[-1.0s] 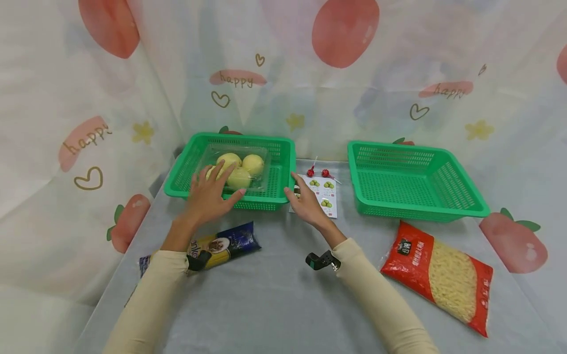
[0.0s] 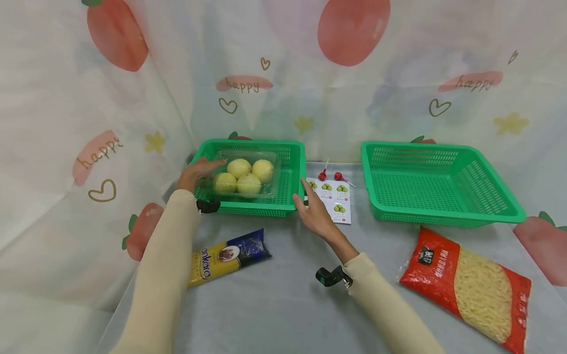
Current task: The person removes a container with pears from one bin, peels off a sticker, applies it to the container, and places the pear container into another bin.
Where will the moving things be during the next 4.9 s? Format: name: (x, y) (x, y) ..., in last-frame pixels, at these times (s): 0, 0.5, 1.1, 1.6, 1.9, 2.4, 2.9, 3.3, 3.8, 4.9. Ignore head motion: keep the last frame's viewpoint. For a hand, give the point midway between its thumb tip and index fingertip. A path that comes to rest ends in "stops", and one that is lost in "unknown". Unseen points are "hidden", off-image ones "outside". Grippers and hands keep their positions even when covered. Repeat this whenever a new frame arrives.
clear plastic container of pears: (244, 175) (253, 173) (251, 170) (243, 171) (253, 200) (301, 277) (315, 284) stops
left hand: (217, 161) (226, 158) (223, 152) (208, 150) (210, 184) (257, 254) (276, 263) (274, 261) (280, 256) (283, 257)
right hand: (299, 186) (300, 187) (300, 188) (301, 190) (313, 195) (343, 206) stops

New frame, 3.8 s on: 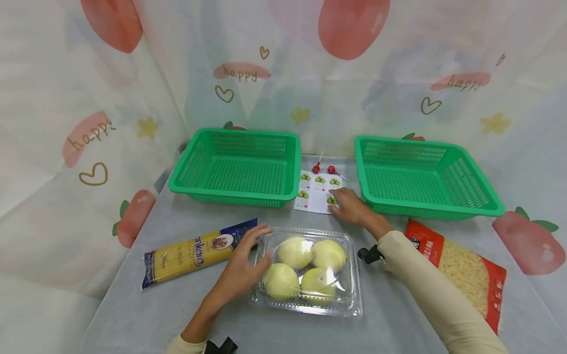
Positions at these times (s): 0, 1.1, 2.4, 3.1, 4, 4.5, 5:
white pear label sticker: (331, 202) (330, 201) (336, 192) (314, 248) (304, 260) stops
left hand: (274, 244) (277, 245) (279, 245) (284, 243) (293, 249) (295, 249) (301, 262)
right hand: (332, 200) (335, 200) (337, 193) (317, 234) (303, 249) (303, 251) (308, 257)

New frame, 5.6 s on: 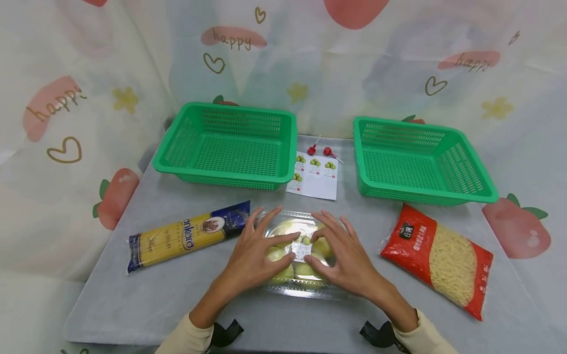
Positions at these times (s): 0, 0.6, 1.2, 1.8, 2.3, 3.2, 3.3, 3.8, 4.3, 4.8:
clear plastic container of pears: (301, 254) (301, 254) (296, 257) (298, 257) (305, 253) (393, 152) (405, 146) (421, 152) (415, 160) (416, 161)
white pear label sticker: (302, 250) (303, 251) (301, 250) (306, 252) (305, 241) (390, 141) (402, 134) (424, 141) (415, 154) (416, 153)
left hand: (297, 247) (298, 246) (258, 237) (262, 235) (259, 230) (344, 139) (359, 131) (387, 135) (377, 151) (377, 152)
right hand: (309, 254) (303, 252) (308, 245) (318, 245) (412, 211) (429, 196) stops

